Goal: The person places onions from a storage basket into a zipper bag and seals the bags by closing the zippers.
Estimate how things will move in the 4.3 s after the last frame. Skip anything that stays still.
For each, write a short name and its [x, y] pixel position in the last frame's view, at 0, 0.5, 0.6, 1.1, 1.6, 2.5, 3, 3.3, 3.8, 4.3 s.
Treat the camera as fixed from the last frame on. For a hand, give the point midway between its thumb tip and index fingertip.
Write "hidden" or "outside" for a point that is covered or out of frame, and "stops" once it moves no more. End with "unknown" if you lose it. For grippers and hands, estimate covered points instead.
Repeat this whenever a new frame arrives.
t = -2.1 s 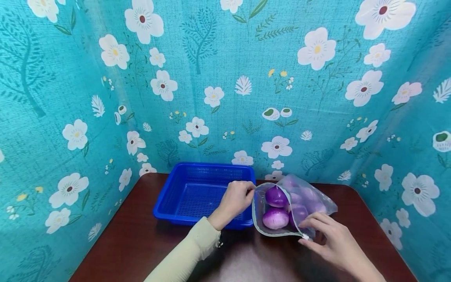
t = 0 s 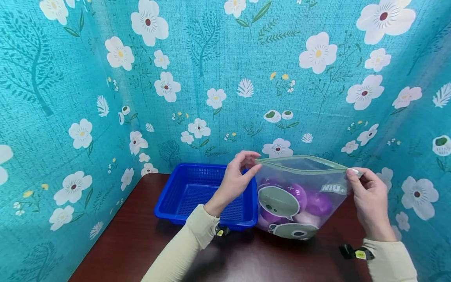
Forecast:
left hand: [265, 162] [265, 168] [264, 167] [261, 161] [320, 178] [330, 172] [329, 176] [329, 176] [328, 176] [321, 176]
right hand: [351, 172] [347, 176] [348, 176] [347, 174] [341, 174] [333, 177] [334, 176] [334, 176] [335, 177] [341, 177]

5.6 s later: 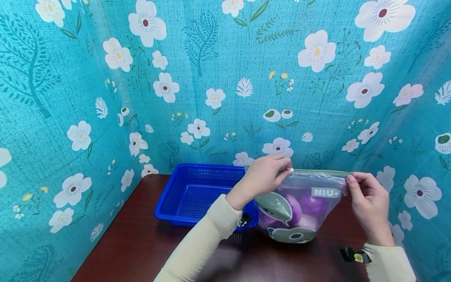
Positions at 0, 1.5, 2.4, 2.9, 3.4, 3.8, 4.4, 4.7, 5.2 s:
clear zipper bag of purple onions: [296, 205] [297, 202] [298, 200] [294, 197] [292, 190] [278, 194] [274, 197] [281, 201] [299, 202]
left hand: [295, 173] [260, 165] [270, 167] [267, 163] [259, 163] [245, 168] [242, 184] [244, 192] [267, 204]
right hand: [353, 177] [359, 179] [348, 185] [315, 213] [329, 193] [323, 205] [308, 202] [317, 198] [335, 195]

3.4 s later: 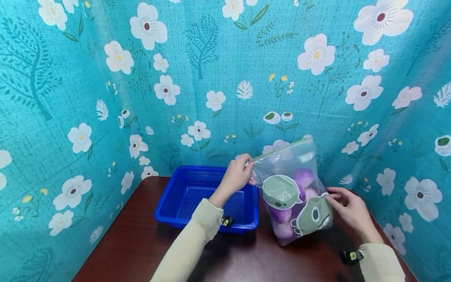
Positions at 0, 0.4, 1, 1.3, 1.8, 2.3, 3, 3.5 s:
clear zipper bag of purple onions: [292, 192] [279, 196] [274, 199] [281, 203] [299, 204] [306, 205] [303, 207] [307, 207]
left hand: [259, 165] [245, 170] [243, 186] [245, 194] [267, 206] [274, 219] [270, 225] [275, 231]
right hand: [329, 195] [323, 207] [309, 204] [317, 200] [336, 197] [344, 195] [336, 196] [345, 198]

